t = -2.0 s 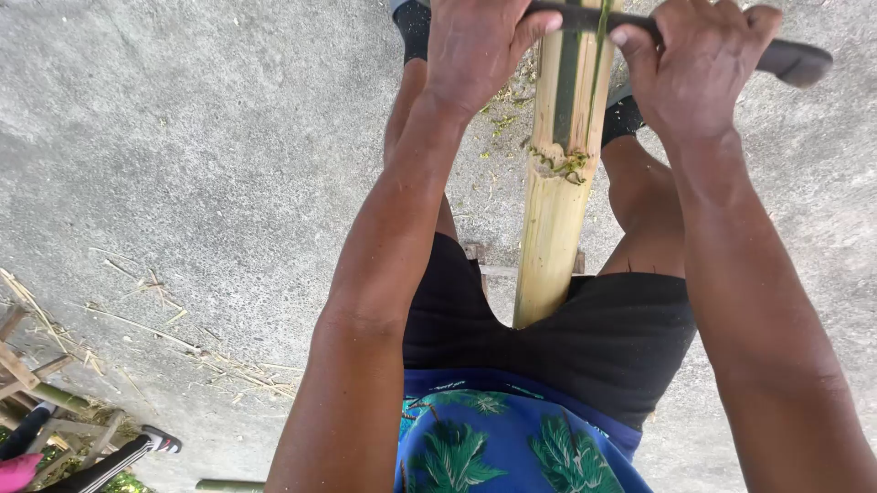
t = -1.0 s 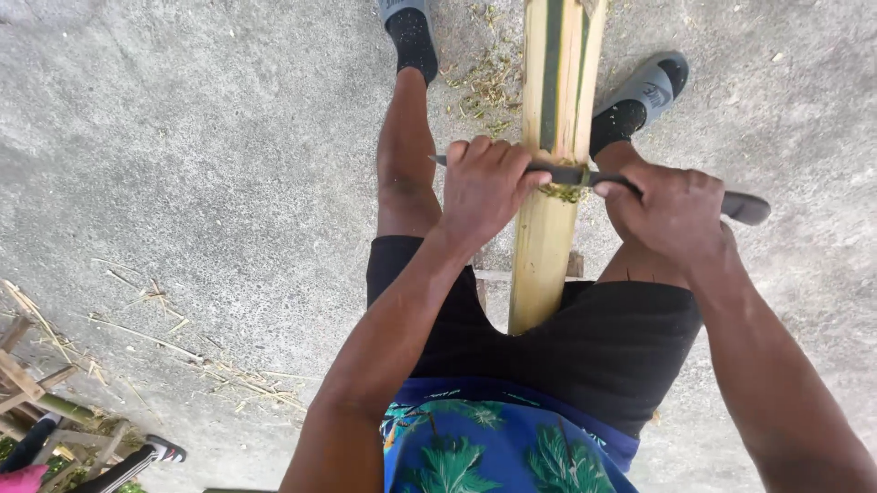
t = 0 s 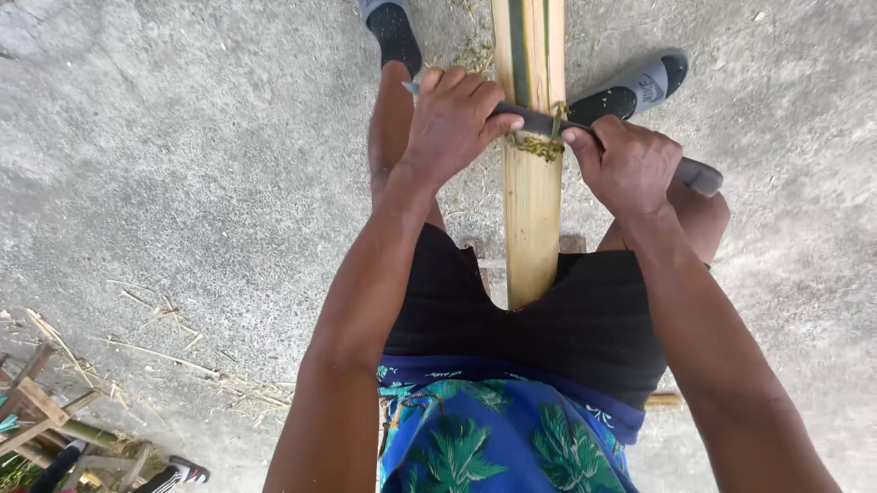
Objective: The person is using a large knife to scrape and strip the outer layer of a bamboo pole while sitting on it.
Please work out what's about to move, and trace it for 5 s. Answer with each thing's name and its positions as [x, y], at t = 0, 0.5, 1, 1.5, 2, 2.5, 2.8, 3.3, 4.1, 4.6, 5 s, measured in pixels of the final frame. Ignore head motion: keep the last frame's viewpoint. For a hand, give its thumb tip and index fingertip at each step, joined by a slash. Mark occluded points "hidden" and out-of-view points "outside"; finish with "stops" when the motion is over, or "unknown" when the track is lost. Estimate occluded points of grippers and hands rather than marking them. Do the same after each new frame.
large knife with black handle: [565, 130] [562, 118] [558, 91] [550, 143] [555, 86] [554, 104] [549, 80] [551, 136] [551, 163] [542, 158] [546, 125]
left hand: [523, 127]/[491, 111] [523, 110]/[475, 91] [518, 98]/[465, 83] [509, 139]/[464, 127] [500, 86]/[454, 86] [505, 111]/[454, 109] [499, 87]/[450, 87] [517, 125]/[463, 111] [518, 146]/[472, 134] [521, 164]/[472, 144] [516, 118]/[470, 104]
right hand: [563, 131]/[602, 150] [569, 117]/[600, 144] [561, 103]/[592, 129] [553, 148]/[592, 175] [555, 98]/[601, 119] [556, 106]/[601, 122] [550, 90]/[592, 113] [553, 134]/[590, 150] [565, 159]/[588, 169] [553, 173]/[579, 191] [564, 131]/[588, 157]

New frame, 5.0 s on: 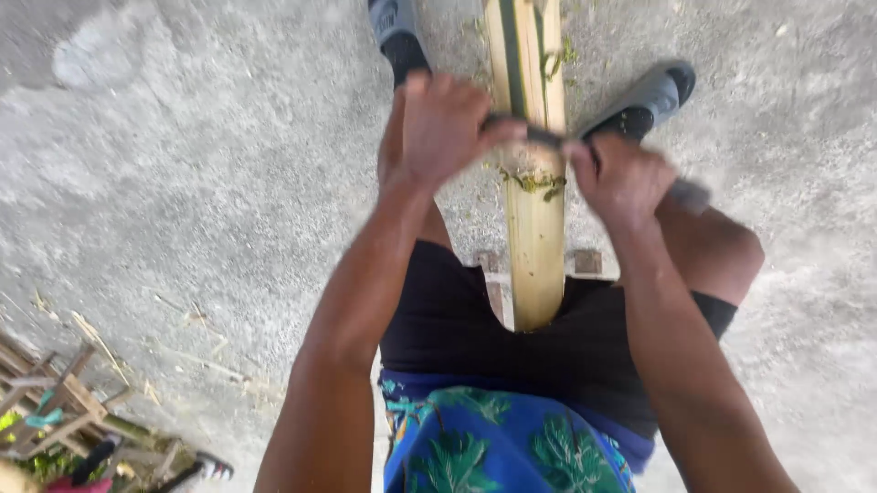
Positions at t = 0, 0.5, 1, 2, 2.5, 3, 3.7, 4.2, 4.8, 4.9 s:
large knife with black handle: [551, 140] [553, 116] [553, 91] [546, 168] [538, 176] [539, 25] [538, 31] [553, 145] [545, 69] [548, 141]
left hand: [520, 134]/[476, 121] [529, 121]/[483, 106] [542, 95]/[486, 73] [526, 150]/[480, 125] [515, 166]/[470, 152] [509, 22]/outside [512, 28]/[475, 12] [530, 140]/[483, 133] [537, 68]/[482, 39] [535, 143]/[490, 122]
right hand: [569, 146]/[595, 170] [573, 126]/[597, 157] [568, 98]/[592, 125] [561, 158]/[584, 172] [554, 177]/[578, 196] [557, 40]/[588, 61] [557, 49]/[588, 74] [575, 148]/[598, 165] [569, 83]/[591, 107] [568, 150]/[589, 167]

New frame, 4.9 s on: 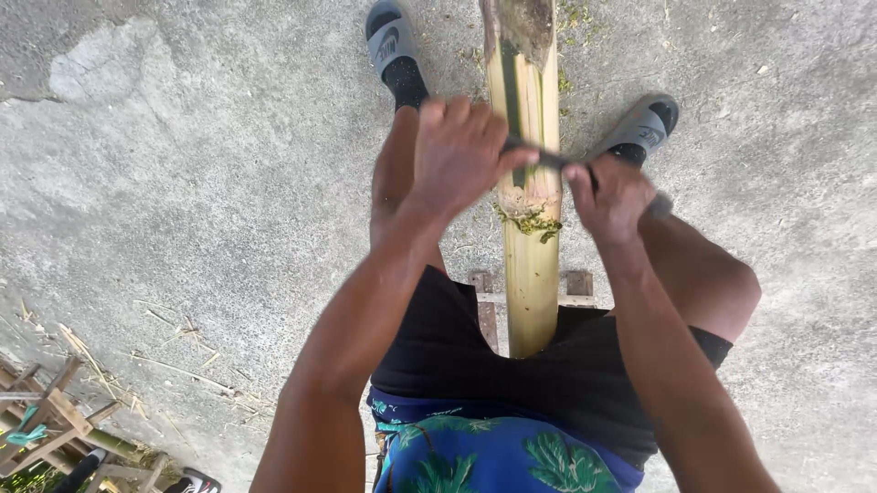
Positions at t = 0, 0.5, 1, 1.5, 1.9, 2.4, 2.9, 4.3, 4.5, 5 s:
large knife with black handle: [548, 159] [552, 69] [533, 48] [548, 68] [552, 146] [562, 211] [561, 47] [567, 233] [561, 150] [562, 92]
left hand: [536, 162]/[490, 139] [543, 66]/[494, 33] [528, 45]/[494, 27] [537, 63]/[487, 48] [544, 149]/[501, 117] [538, 207]/[493, 198] unknown
right hand: [567, 167]/[588, 183] [583, 87]/[599, 115] [565, 69]/[584, 88] [583, 79]/[597, 104] [576, 153]/[594, 168] [577, 207]/[604, 219] [575, 68]/[617, 78] [584, 234]/[622, 254] [591, 160]/[629, 186] [586, 96]/[631, 113]

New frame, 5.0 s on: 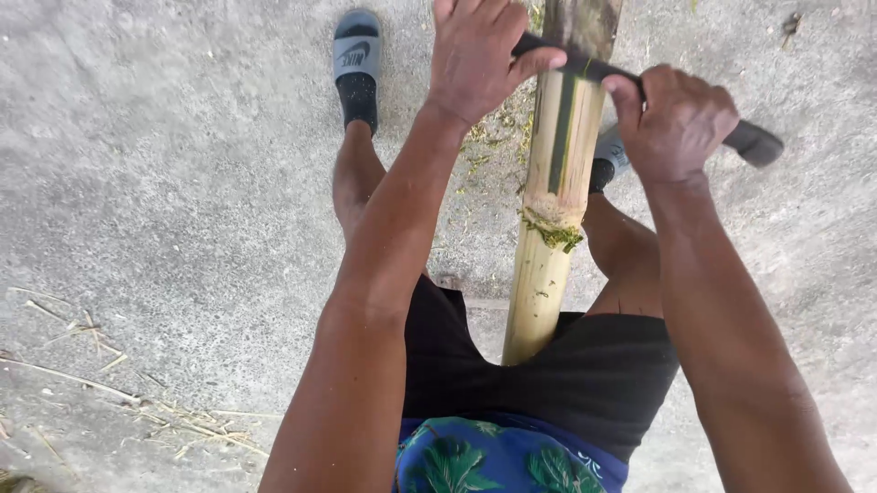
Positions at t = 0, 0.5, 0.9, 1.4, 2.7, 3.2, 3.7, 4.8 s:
large knife with black handle: [600, 73] [593, 268] [612, 185] [630, 75] [619, 150] [643, 65] [631, 134] [631, 63]
left hand: [566, 59]/[524, 18] [560, 256]/[521, 230] [573, 177]/[526, 156] [588, 67]/[533, 35] [571, 145]/[526, 129] [601, 60]/[546, 31] [591, 134]/[540, 111] [591, 65]/[535, 37]
right hand: [618, 83]/[650, 109] [592, 262]/[622, 272] [605, 190]/[635, 200] [628, 78]/[663, 99] [609, 156]/[644, 173] [642, 73]/[675, 95] [622, 139]/[657, 157] [627, 75]/[661, 98]

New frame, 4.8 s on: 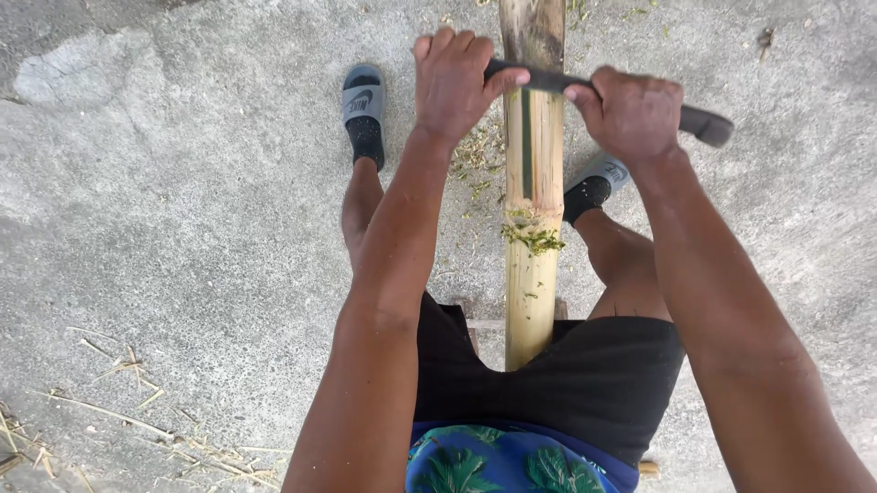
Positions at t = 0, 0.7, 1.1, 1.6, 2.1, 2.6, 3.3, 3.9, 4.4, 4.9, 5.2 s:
large knife with black handle: [567, 85] [571, 211] [586, 184] [585, 184] [555, 156] [574, 86] [554, 130] [551, 156] [545, 145] [544, 113] [553, 93]
left hand: [528, 87]/[484, 74] [553, 223]/[527, 205] [599, 242]/[597, 231] [591, 246]/[576, 246] [602, 259]/[581, 253] [600, 260]/[576, 254] [602, 264]/[578, 258] stops
right hand: [567, 95]/[604, 112] [571, 211]/[596, 220] [593, 201]/[607, 187] [599, 208]/[625, 207] [569, 155]/[600, 156] [579, 111]/[607, 120] [570, 154]/[596, 166] [572, 174]/[593, 181] [571, 158]/[589, 165] [566, 139]/[586, 156] [573, 133]/[587, 152]

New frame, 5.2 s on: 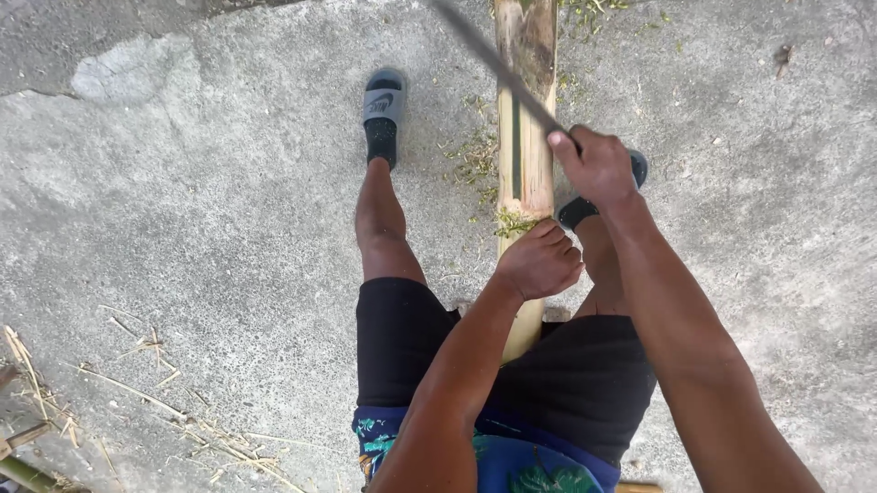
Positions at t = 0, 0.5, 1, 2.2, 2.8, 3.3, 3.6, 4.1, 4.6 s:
large knife with black handle: [534, 105] [522, 133] [526, 124] [539, 195] [534, 154] [542, 131] [536, 140] [540, 73] [527, 155]
right hand: [552, 144]/[569, 163] [545, 154]/[567, 167] [553, 151]/[572, 169] [547, 201]/[586, 199] [541, 168]/[584, 170] [546, 145]/[588, 137] [541, 145]/[585, 139] [550, 101]/[601, 98] [540, 159]/[584, 155]

